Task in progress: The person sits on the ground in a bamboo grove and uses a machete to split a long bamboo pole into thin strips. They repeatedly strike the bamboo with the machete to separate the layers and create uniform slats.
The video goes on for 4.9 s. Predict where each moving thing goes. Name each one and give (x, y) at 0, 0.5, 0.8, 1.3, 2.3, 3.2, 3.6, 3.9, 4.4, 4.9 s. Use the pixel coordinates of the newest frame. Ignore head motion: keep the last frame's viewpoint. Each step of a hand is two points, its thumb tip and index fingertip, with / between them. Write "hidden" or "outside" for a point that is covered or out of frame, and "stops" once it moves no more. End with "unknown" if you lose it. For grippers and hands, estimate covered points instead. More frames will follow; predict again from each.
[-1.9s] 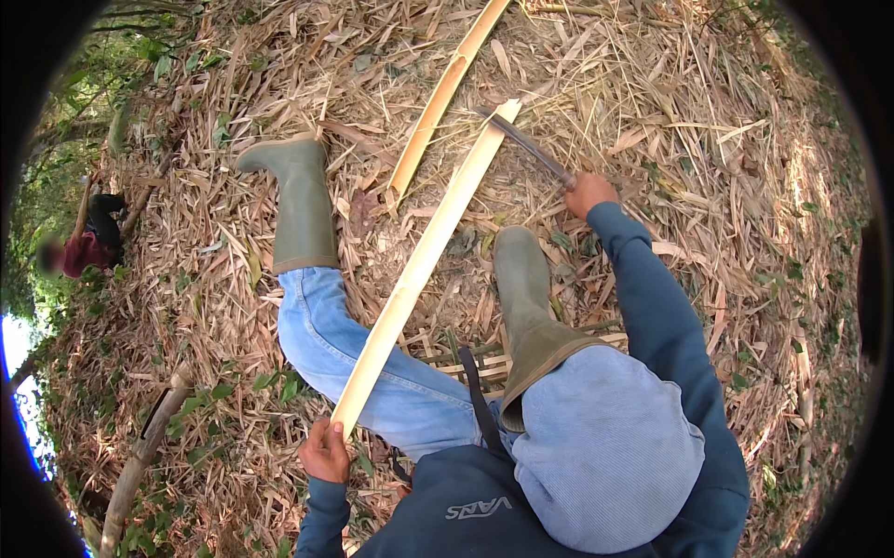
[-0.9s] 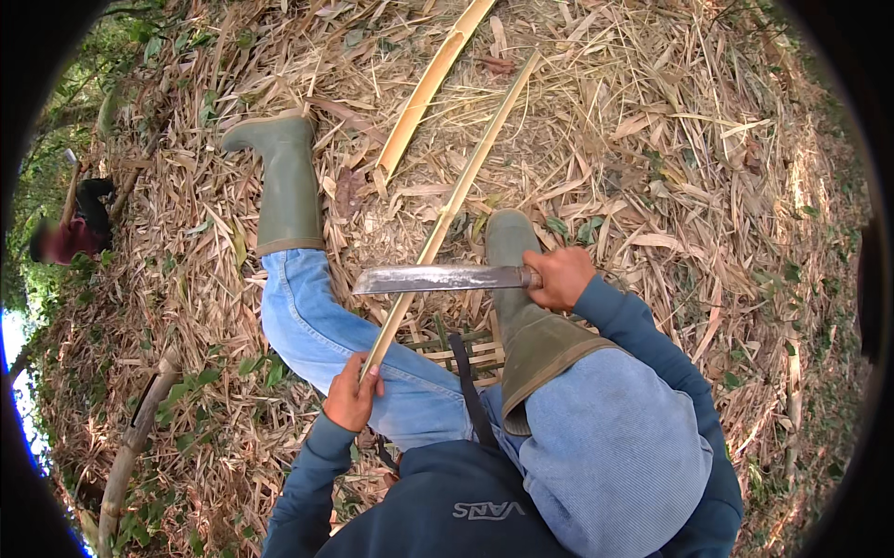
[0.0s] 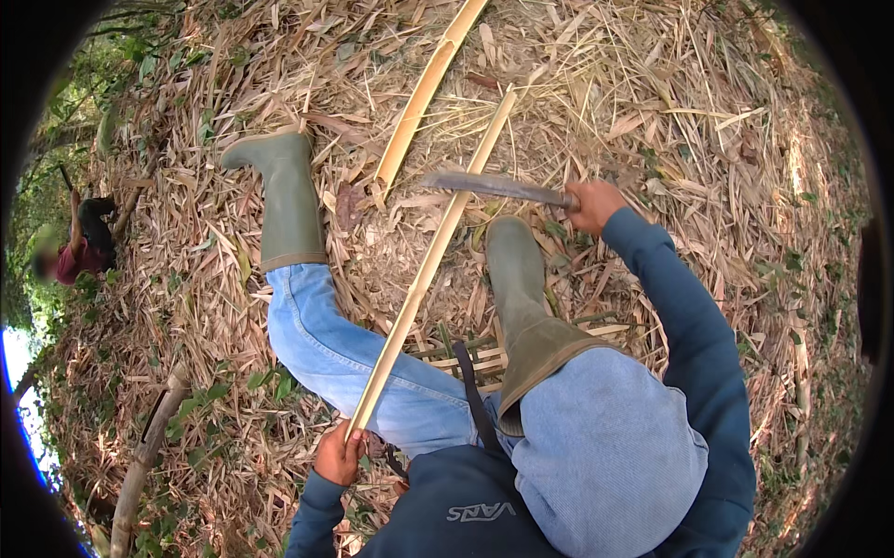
split bamboo slat: (433, 257) (432, 225) (439, 226) (438, 246) (427, 221) (443, 229) (441, 229) (427, 253) (418, 264) (427, 247)
machete: (510, 188) (476, 212) (483, 224) (511, 176) (471, 247) (481, 216) (485, 184) (487, 175) (538, 112) (488, 205)
left hand: (358, 428)/(363, 433) (366, 391)/(369, 387) (371, 395)/(374, 390) (367, 415)/(369, 421) (370, 393)/(373, 388) (394, 391)/(402, 407) (391, 399)/(399, 415) (378, 431)/(386, 447) (361, 443)/(369, 457) (365, 421)/(369, 429)
right hand: (572, 196)/(578, 192) (540, 259)/(547, 245) (548, 264)/(555, 250) (561, 217)/(568, 209) (551, 258)/(557, 242) (546, 247)/(552, 232) (547, 231)/(554, 219) (550, 214)/(555, 204) (565, 163)/(572, 163) (548, 245)/(552, 232)

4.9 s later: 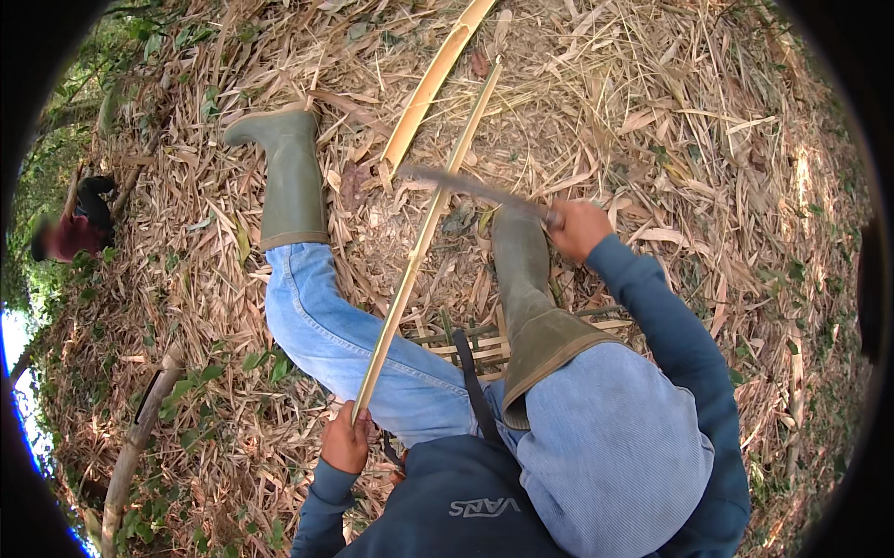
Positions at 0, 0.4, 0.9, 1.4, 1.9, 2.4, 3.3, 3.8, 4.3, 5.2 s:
split bamboo slat: (426, 234) (420, 250) (413, 257) (424, 239) (415, 256) (418, 247) (397, 278) (414, 236) (410, 241) (415, 264)
machete: (489, 193) (504, 142) (536, 105) (486, 209) (482, 182) (456, 268) (487, 156) (486, 198) (452, 277) (508, 166)
left hand: (360, 411)/(364, 418) (358, 425)/(359, 434) (345, 433)/(347, 437) (354, 422)/(355, 420) (358, 429)/(360, 436) (367, 425)/(379, 441) (348, 451)/(360, 465) (367, 402)/(384, 406) (368, 394)/(377, 400) (360, 437)/(370, 440)
right hand: (549, 236)/(553, 223) (551, 187)/(559, 181) (561, 158)/(569, 158) (545, 244)/(552, 233) (551, 190)/(557, 183) (532, 249)/(535, 235) (553, 171)/(558, 166) (556, 233)/(566, 220) (530, 264)/(536, 248) (562, 189)/(570, 183)

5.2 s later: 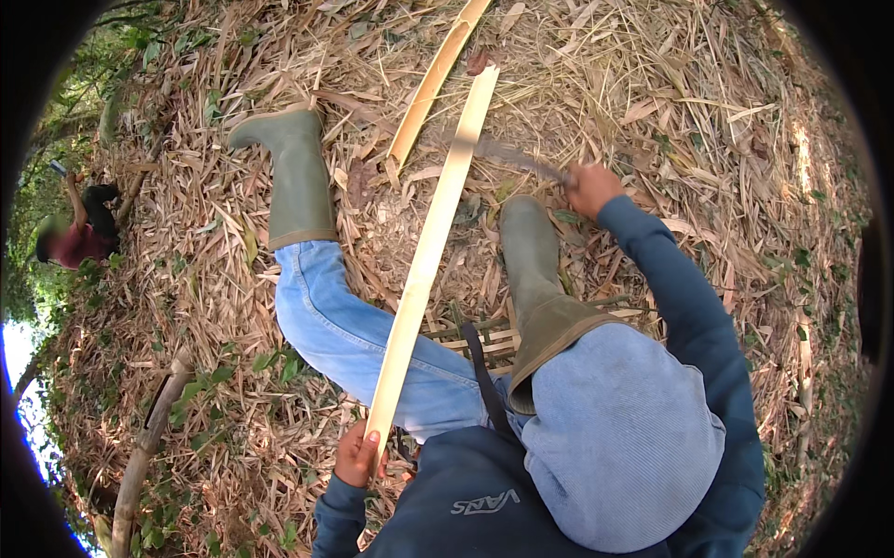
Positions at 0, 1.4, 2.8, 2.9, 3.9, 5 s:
split bamboo slat: (427, 257) (446, 231) (451, 230) (455, 218) (451, 224) (438, 231)
machete: (517, 159) (552, 103) (560, 115) (528, 144) (542, 127) (545, 97)
left hand: (374, 432)/(384, 435) (388, 400)/(401, 417) (377, 400)/(389, 413) (385, 390)/(396, 405) (382, 387)/(393, 406) (366, 417)/(377, 427)
right hand: (571, 181)/(579, 175) (593, 159)/(599, 150) (585, 173)/(594, 166) (578, 192)/(586, 183) (578, 175)/(587, 171) (593, 148)/(599, 134)

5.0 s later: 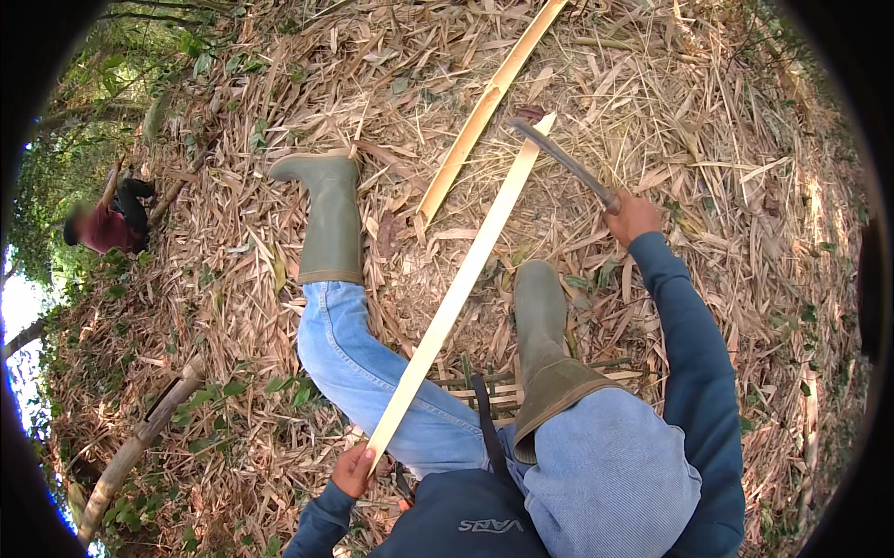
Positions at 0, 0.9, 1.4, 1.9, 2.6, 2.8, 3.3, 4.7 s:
split bamboo slat: (461, 285) (469, 247) (459, 274) (459, 264) (413, 179) (486, 16) (546, 164) (515, 172)
machete: (570, 163) (493, 297) (567, 185) (653, 142) (563, 117) (597, 89) (575, 191) (597, 216)
left hand: (371, 447)/(381, 458) (411, 389)/(416, 398) (386, 430)/(393, 442) (300, 406)/(295, 411) (187, 262)/(168, 238) (358, 232)/(347, 203) (516, 251)/(518, 243) (478, 286)/(466, 290)
right hand: (611, 214)/(618, 200) (560, 303)/(567, 290) (597, 235)/(603, 229) (635, 206)/(640, 207) (574, 192)/(589, 188) (568, 149)/(577, 160) (548, 196)/(537, 202) (585, 256)/(591, 260)

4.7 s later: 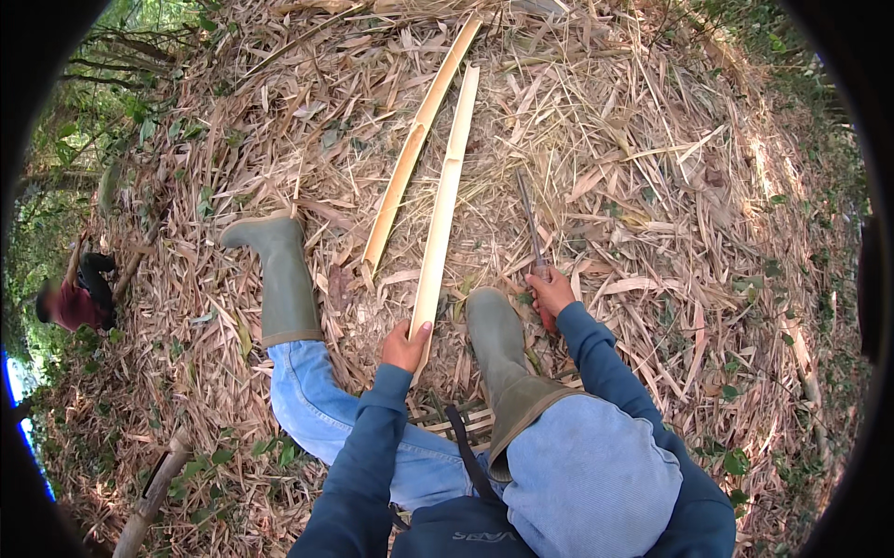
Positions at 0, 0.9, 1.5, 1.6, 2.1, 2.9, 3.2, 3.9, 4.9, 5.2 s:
split bamboo slat: (444, 209) (419, 294) (410, 299) (412, 294) (415, 302) (409, 324) (408, 340) (405, 321) (498, 139) (440, 189)
machete: (532, 234) (459, 286) (514, 195) (461, 262) (455, 279) (447, 287) (465, 244) (537, 186) (545, 176) (545, 176)
left hand: (428, 326)/(418, 331) (386, 423)/(394, 442) (364, 460)/(372, 471) (372, 440)/(380, 446) (375, 450)/(380, 449) (370, 478)/(376, 481) (367, 495)/(375, 498) (325, 483)/(328, 485) (481, 262)/(485, 250) (424, 282)/(436, 288)
right hand: (527, 276)/(534, 277) (529, 286)/(533, 272) (549, 243)/(557, 242) (521, 296)/(526, 286) (509, 305)/(513, 290) (520, 276)/(524, 264) (521, 250)/(526, 245) (554, 224)/(567, 212) (509, 177)/(499, 195) (489, 199)/(496, 189)

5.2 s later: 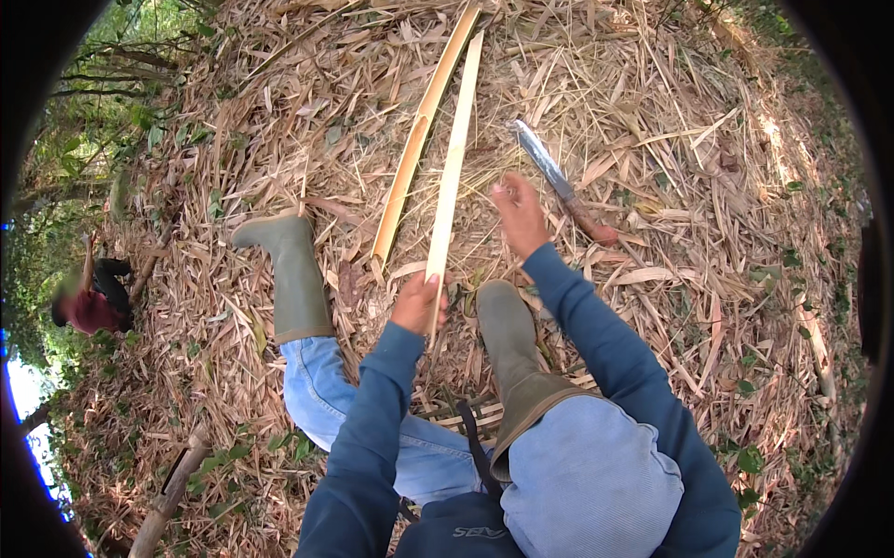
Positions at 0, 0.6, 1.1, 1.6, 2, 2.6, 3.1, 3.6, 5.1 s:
split bamboo slat: (451, 179) (428, 241) (448, 230) (445, 229) (438, 255) (441, 301) (436, 273) (434, 268) (421, 282)
machete: (556, 179) (520, 175) (473, 212) (448, 330) (467, 241) (512, 207) (514, 187) (447, 305) (441, 318)
left hand: (437, 274)/(449, 279) (430, 344)/(440, 347) (444, 334)/(459, 337) (443, 363)/(438, 371) (430, 401)/(426, 407) (411, 458)/(406, 459) (403, 430)/(383, 431) (415, 418)/(403, 414) (399, 405)/(408, 412)
right hand: (501, 188)/(509, 177) (567, 194)/(578, 194) (557, 249)/(563, 229) (536, 282)/(541, 271) (545, 264)/(548, 253) (553, 233)/(556, 221) (566, 234)/(577, 224) (539, 285)/(538, 270) (532, 298)/(534, 284)

